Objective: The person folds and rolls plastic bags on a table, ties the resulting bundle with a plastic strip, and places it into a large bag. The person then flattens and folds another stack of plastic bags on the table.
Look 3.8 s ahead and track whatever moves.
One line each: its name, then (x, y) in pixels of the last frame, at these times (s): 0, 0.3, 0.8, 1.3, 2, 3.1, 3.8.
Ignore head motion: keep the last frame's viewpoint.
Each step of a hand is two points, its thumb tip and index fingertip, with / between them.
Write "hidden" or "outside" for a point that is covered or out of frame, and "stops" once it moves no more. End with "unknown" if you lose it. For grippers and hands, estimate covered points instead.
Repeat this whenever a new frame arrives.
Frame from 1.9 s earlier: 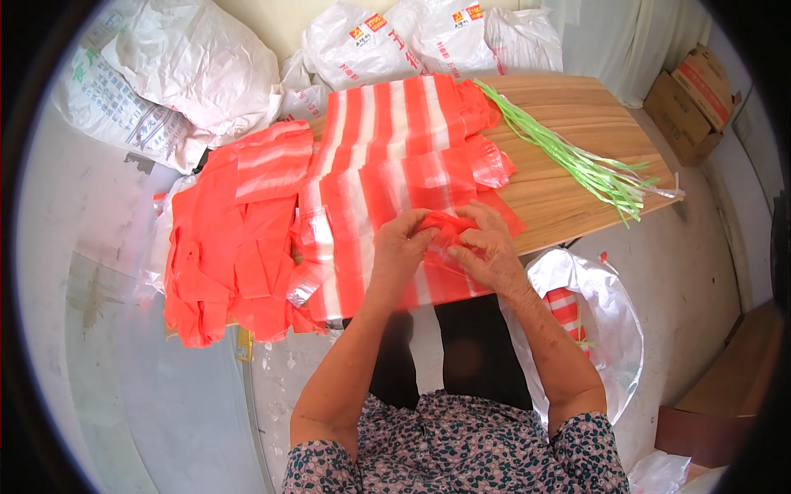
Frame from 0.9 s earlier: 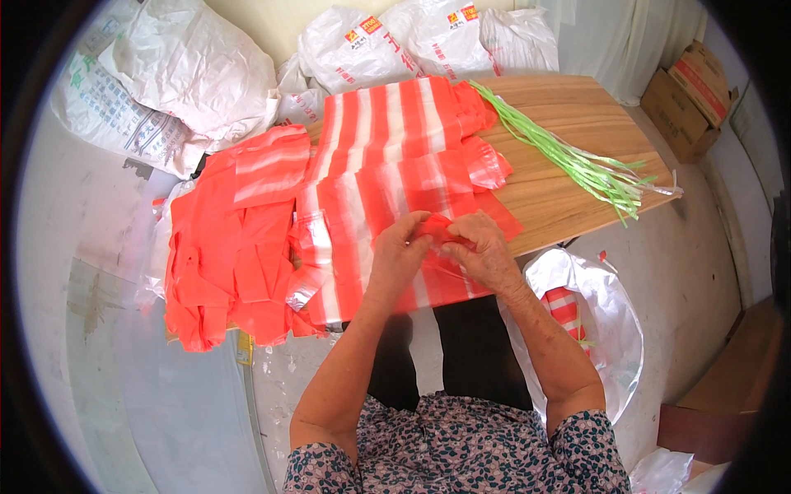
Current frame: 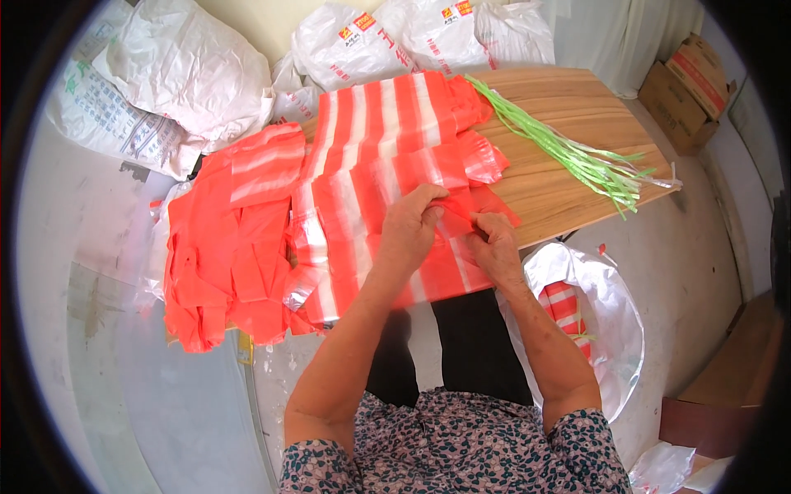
stack of red-and-white striped plastic bags: (389, 227) (388, 228) (389, 228) (393, 231) (388, 232) (376, 234) (375, 236)
left hand: (434, 209)/(442, 194) (432, 211)/(436, 192) (420, 210)/(435, 201) (400, 264)/(404, 259) (387, 282)/(390, 279) (359, 310)/(359, 295) (332, 319)/(328, 316)
right hand: (467, 236)/(468, 216) (470, 234)/(467, 222) (466, 239)/(470, 222) (476, 245)/(470, 235) (478, 262)/(467, 255) (397, 279)/(384, 270) (333, 268)/(326, 248)

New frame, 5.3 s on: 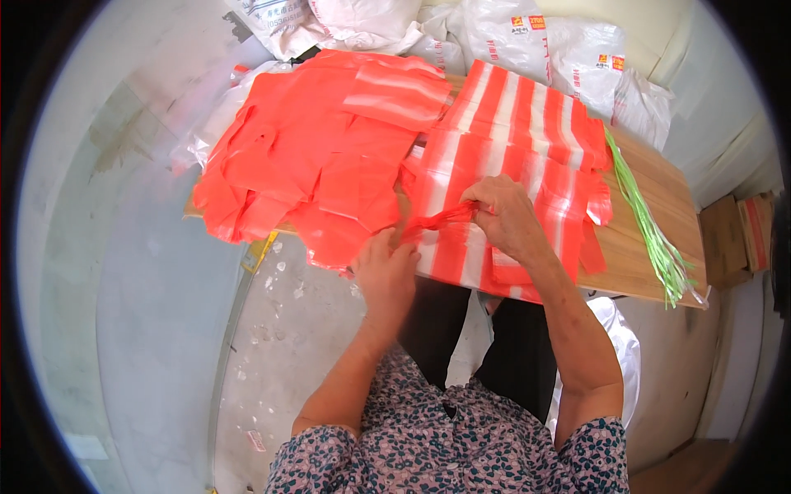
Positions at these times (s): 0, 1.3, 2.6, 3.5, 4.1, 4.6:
left hand: (412, 254)/(407, 243) (467, 279)/(480, 260) (476, 284)/(484, 261) (470, 285)/(487, 262) (454, 268)/(488, 252) (452, 242)/(481, 233)
right hand: (477, 212)/(469, 201) (501, 267)/(495, 257) (497, 275)/(499, 270) (503, 291)/(501, 257) (533, 285)/(506, 258) (537, 267)/(509, 246)

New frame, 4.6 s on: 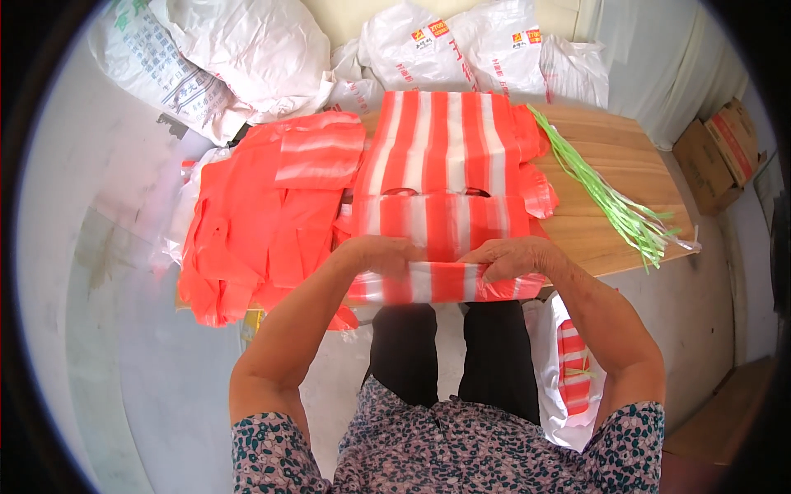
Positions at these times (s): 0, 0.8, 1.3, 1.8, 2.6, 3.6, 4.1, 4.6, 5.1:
stack of red-and-white striped plastic bags: (442, 247) (440, 247) (438, 241) (441, 238) (442, 249) (460, 257) (453, 261) (451, 262) (447, 257)
left hand: (398, 281)/(428, 262) (407, 277)/(402, 246) (411, 298)/(401, 253) (370, 275)/(384, 252) (365, 234)/(357, 222) (423, 252)/(415, 232) (421, 253)/(414, 236) (420, 252)/(414, 237) (472, 266)/(460, 236)
right hand: (487, 281)/(455, 268) (472, 283)/(470, 252) (470, 288)/(470, 248) (498, 279)/(479, 253) (516, 235)/(527, 222) (439, 266)/(452, 239) (474, 263)/(490, 229) (493, 252)/(514, 225) (475, 259)/(482, 231)

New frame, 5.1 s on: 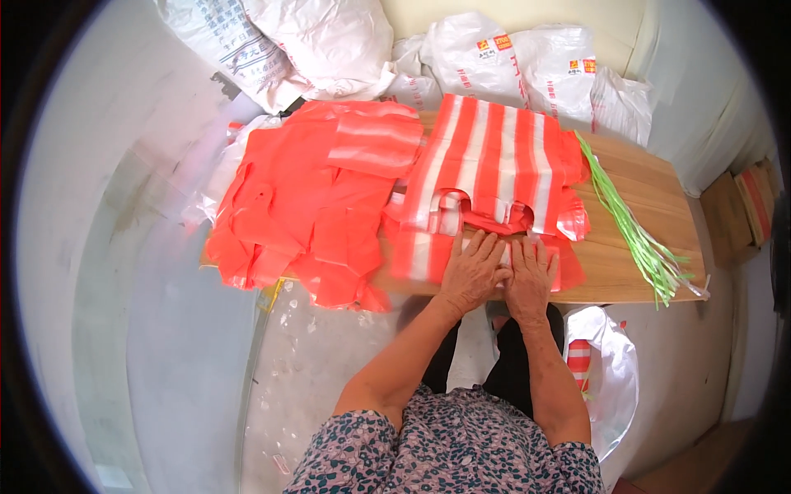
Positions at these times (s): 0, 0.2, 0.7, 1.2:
left hand: (504, 273)/(498, 243) (492, 272)/(482, 238) (440, 262)/(423, 231) (473, 256)/(461, 227)

